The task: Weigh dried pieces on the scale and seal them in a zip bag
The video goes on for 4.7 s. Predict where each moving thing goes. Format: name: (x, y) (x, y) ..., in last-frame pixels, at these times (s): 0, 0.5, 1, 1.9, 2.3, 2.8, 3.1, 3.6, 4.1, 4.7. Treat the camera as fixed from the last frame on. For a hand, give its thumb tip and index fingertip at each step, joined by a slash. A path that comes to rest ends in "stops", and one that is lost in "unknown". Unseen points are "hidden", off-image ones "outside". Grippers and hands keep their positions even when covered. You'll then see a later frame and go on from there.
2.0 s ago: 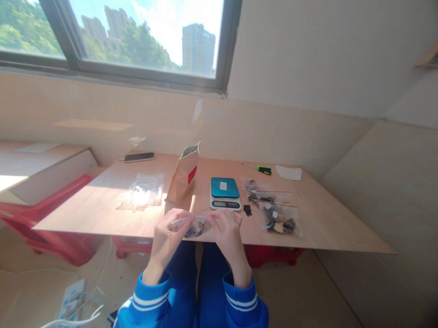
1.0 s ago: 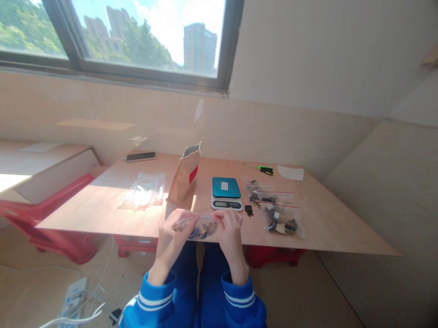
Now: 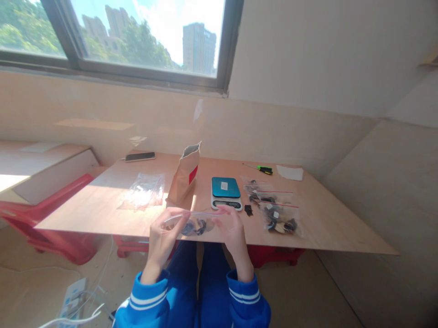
left hand: (189, 215)/(187, 215) (183, 213)/(181, 213) (182, 214)/(181, 213) (182, 213)/(183, 212) (182, 213)/(182, 212) (182, 213)/(183, 212) (181, 213)/(182, 213) (180, 217)/(181, 217) (181, 215)/(181, 217) (191, 217)/(188, 202)
right hand: (216, 216)/(217, 212) (219, 213)/(217, 209) (221, 212)/(219, 211) (226, 213)/(221, 213) (226, 214)/(221, 215) (227, 214)/(222, 216) (220, 214)/(218, 210) (219, 214)/(216, 213) (222, 214)/(221, 216) (213, 217)/(208, 216)

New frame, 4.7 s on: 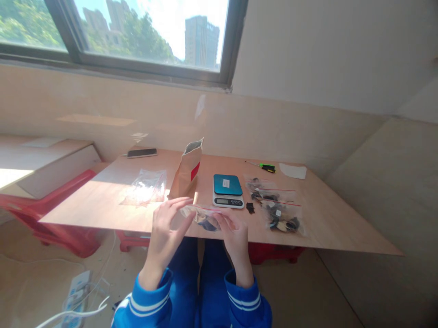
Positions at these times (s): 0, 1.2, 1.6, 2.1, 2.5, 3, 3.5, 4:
clear zip bag of dried pieces: (204, 220) (205, 231) (204, 232) (203, 233) (205, 231) (207, 231) (207, 235) (207, 235)
left hand: (192, 214)/(190, 199) (204, 222)/(203, 221) (202, 222)/(202, 222) (199, 221)/(201, 221) (203, 220)/(204, 218) (204, 220)/(205, 221) stops

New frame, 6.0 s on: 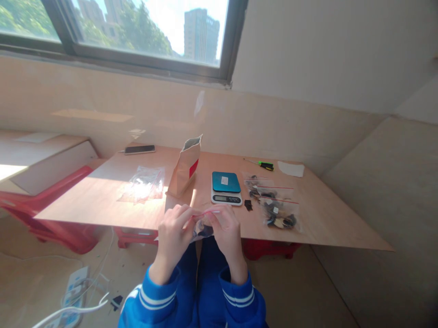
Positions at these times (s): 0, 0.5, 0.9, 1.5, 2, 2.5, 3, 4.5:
clear zip bag of dried pieces: (203, 226) (208, 222) (210, 223) (216, 218) (272, 219) (274, 215) (280, 204) (274, 198)
brown paper pouch with red label: (185, 171) (185, 171) (185, 171) (185, 171) (185, 171) (185, 171) (185, 171) (190, 185)
left hand: (197, 214)/(201, 218) (197, 213)/(199, 216) (201, 213)/(201, 209) (192, 206)/(194, 215) (184, 200)/(188, 213) (187, 201)/(190, 215) (183, 201)/(186, 212) (179, 200)/(169, 182)
right hand: (210, 212)/(207, 216) (222, 208)/(219, 207) (220, 209)/(218, 212) (239, 203)/(235, 208) (290, 209)/(285, 215) (276, 215)/(284, 212) (258, 202)/(261, 194) (202, 191)/(190, 191)

